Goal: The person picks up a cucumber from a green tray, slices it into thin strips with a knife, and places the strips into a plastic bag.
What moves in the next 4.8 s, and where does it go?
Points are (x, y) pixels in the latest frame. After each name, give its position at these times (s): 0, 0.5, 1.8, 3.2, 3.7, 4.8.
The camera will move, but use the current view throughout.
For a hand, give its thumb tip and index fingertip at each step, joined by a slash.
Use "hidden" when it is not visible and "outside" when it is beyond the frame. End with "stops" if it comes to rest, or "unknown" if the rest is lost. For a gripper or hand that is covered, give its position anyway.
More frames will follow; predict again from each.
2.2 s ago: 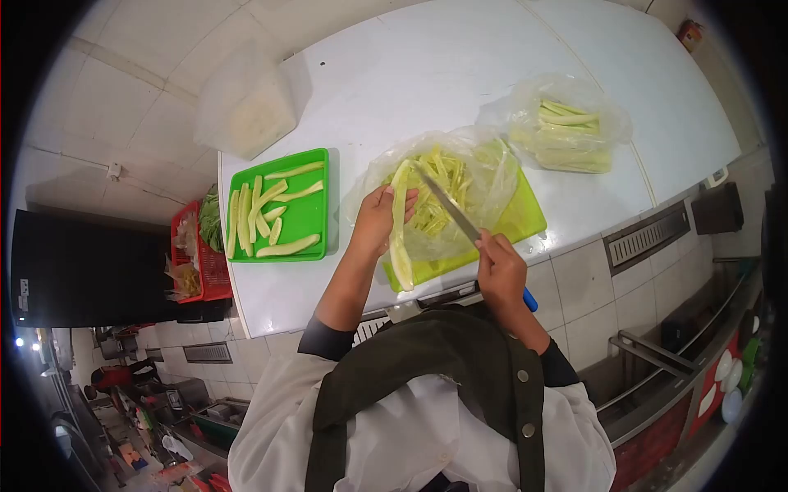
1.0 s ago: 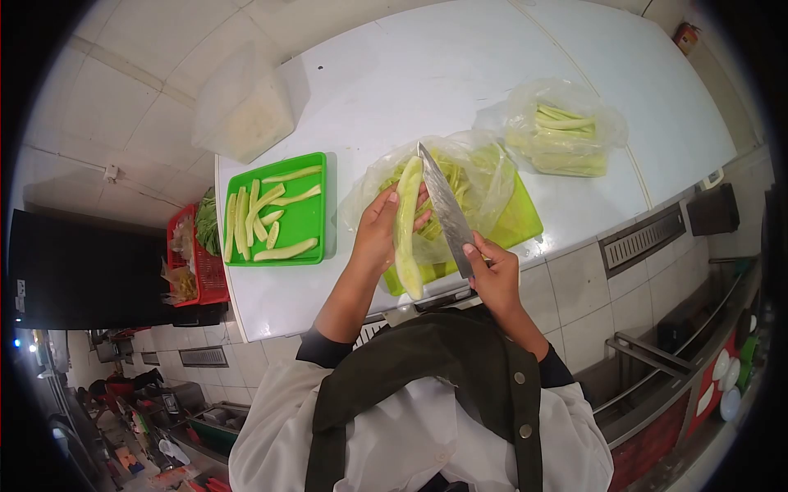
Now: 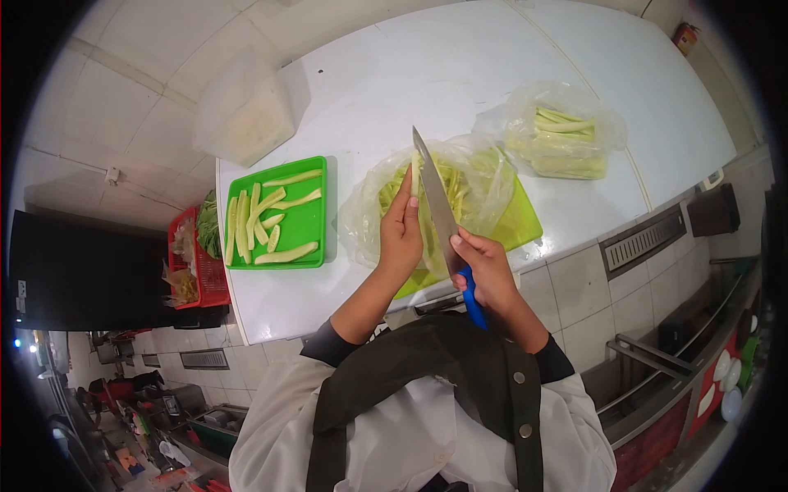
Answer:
kitchen knife with blue handle: (448, 231) (458, 224) (646, 267) (623, 232) (533, 200) (515, 218)
long peeled cucumber piece: (424, 219) (433, 224) (567, 125) (549, 116) hidden hidden
wide peeled cucumber half: (254, 214) (254, 214) (254, 214) (254, 214) (248, 218) (236, 206)
left hand: (414, 198)/(411, 168) (426, 214)/(422, 184) (571, 133)/(564, 112) (522, 148)/(524, 133) (250, 229)/(238, 220) (215, 185)/(225, 178)
right hand: (455, 237)/(444, 236) (464, 218)/(451, 223) (647, 275)/(649, 268) (625, 238)/(631, 235) (536, 213)/(542, 199) (520, 229)/(525, 214)

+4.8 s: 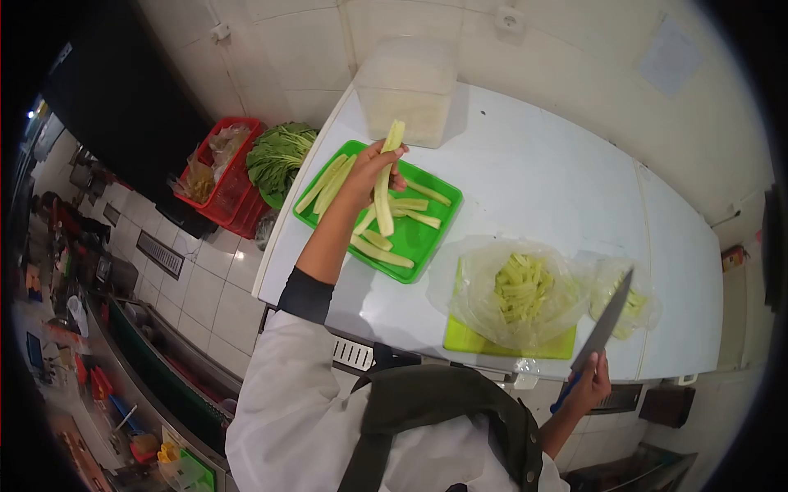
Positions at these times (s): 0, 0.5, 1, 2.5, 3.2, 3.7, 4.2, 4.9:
kitchen knife with blue handle: (592, 346) (557, 334) (574, 343) (552, 346) (553, 338) (550, 345) (540, 347) (539, 349)
wide peeled cucumber half: (383, 180) (508, 292) (528, 292) (525, 275) (534, 259) (537, 251) (532, 240) (534, 236)
left hand: (398, 149)/(405, 149) (524, 260)/(533, 267) (551, 269)/(555, 270) (555, 245)/(561, 248) (552, 258)/(559, 257) (555, 245)/(565, 252) (549, 234)/(562, 233) (552, 246)/(556, 228)
right hand: (594, 355)/(597, 346) (562, 352)/(570, 337) (577, 359)/(585, 345) (558, 359)/(562, 347) (558, 352)/(562, 340) (556, 359)/(559, 346) (546, 360)/(549, 347) (545, 360)/(541, 349)

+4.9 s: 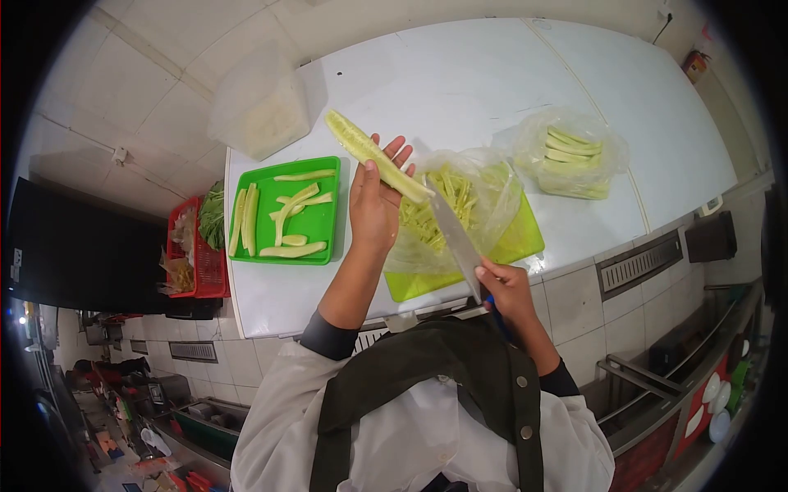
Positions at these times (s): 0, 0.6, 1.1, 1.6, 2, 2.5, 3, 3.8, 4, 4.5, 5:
kitchen knife with blue handle: (468, 261) (480, 243) (479, 243) (478, 247) (493, 252) (479, 260) (497, 265) (488, 254) (489, 258) (481, 271) (481, 265)
wide peeled cucumber half: (376, 157) (380, 161) (384, 164) (365, 160) (358, 159) (390, 177) (409, 205) (414, 215) (416, 216) (405, 206) (398, 199)
right hand: (478, 270)/(474, 259) (500, 259)/(499, 250) (496, 258)/(497, 251) (496, 261)/(494, 254) (510, 265)/(508, 258) (495, 272)/(494, 265) (505, 277)/(506, 272) (494, 263)/(495, 258) (498, 269)/(501, 264) (493, 282)/(492, 269) (497, 284)/(496, 268)

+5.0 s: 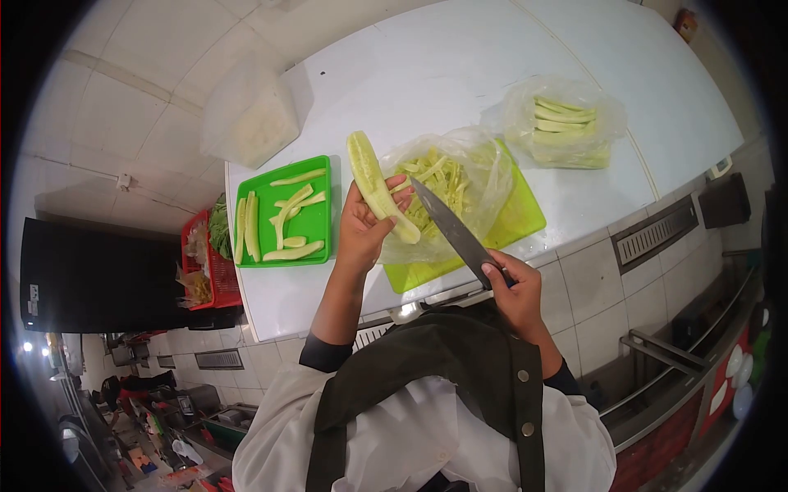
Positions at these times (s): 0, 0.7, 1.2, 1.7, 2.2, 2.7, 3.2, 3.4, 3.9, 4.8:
kitchen knife with blue handle: (470, 250) (459, 243) (466, 231) (457, 228) (455, 224) (451, 225) (454, 226) (470, 229) (456, 226) (477, 221)
left hand: (392, 211)/(381, 166) (370, 185)/(383, 163) (381, 193)/(370, 161) (383, 196)/(367, 162) (375, 191)/(357, 158) (378, 190)/(359, 158) (371, 186)/(353, 155) (369, 186)/(356, 156) (372, 187)/(357, 156) (338, 179)/(351, 155)
right hand: (489, 268)/(487, 251) (478, 259)/(477, 241) (490, 252)/(486, 234) (480, 246)/(472, 228) (479, 245)/(471, 227) (475, 239)/(467, 226) (474, 242)/(467, 230) (488, 245)/(479, 227) (476, 237)/(469, 226) (502, 239)/(498, 222)

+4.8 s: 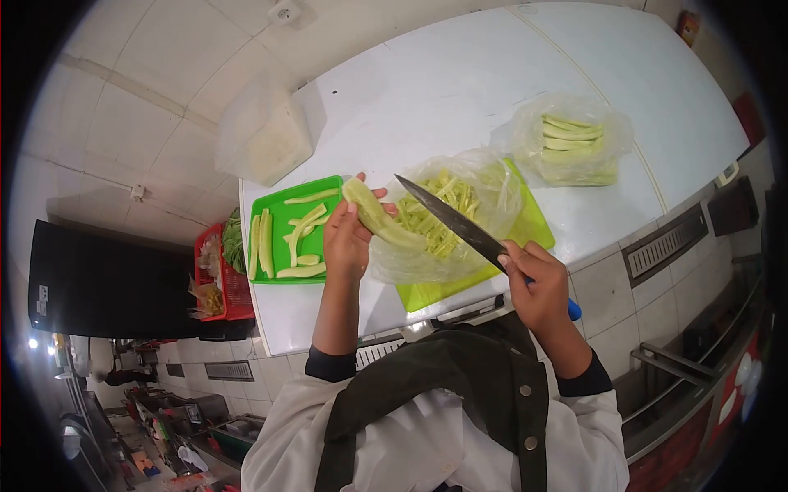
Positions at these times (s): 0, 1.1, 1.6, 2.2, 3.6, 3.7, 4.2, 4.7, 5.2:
kitchen knife with blue handle: (485, 245) (468, 247) (464, 256) (450, 255) (469, 263) (468, 263) (462, 257) (462, 243) (467, 260)
wide peeled cucumber half: (376, 220) (401, 238) (396, 229) (415, 219) (395, 212) (393, 212) (402, 214) stops
left hand: (351, 203)/(363, 179) (380, 210)/(400, 194) (372, 202)/(390, 181) (398, 202)/(406, 176) (378, 207)/(375, 179) (377, 207)/(371, 179) (376, 209)/(368, 183) (381, 212)/(373, 191) (378, 213)/(375, 192)
right hand: (509, 262)/(505, 245) (485, 259)/(485, 244) (479, 267)/(479, 251) (460, 264)/(455, 255) (487, 277)/(485, 263) (487, 276)/(483, 263) (481, 271)/(473, 258) (485, 261)/(472, 244) (484, 270)/(480, 258)

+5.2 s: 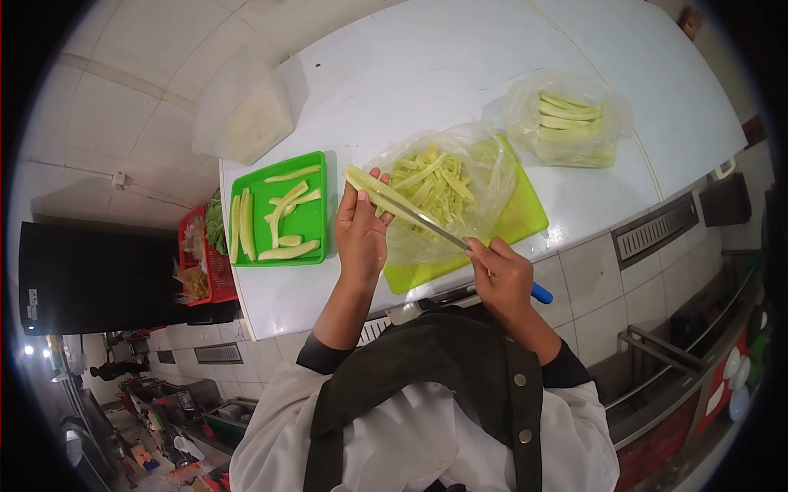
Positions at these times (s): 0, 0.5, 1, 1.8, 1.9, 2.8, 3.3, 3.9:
kitchen knife with blue handle: (458, 242) (456, 238) (458, 241) (456, 237) (451, 236) (486, 226) (633, 235) (659, 227)
wide peeled cucumber half: (388, 198) (388, 203) (390, 211) (398, 211) (397, 208) (385, 212) (531, 74) (581, 100)
left hand: (362, 192)/(358, 168) (363, 196)/(367, 172) (368, 197)/(378, 173) (382, 193)/(389, 168) (384, 193)/(391, 168) (366, 191)/(372, 172) (523, 73)/(494, 50) (567, 101)/(549, 77)
right hand: (476, 253)/(472, 240) (474, 255)/(472, 238) (475, 253)/(473, 236) (468, 249)/(469, 233) (463, 248)/(465, 231) (500, 239)/(497, 228) (629, 255)/(636, 244) (659, 246)/(664, 239)

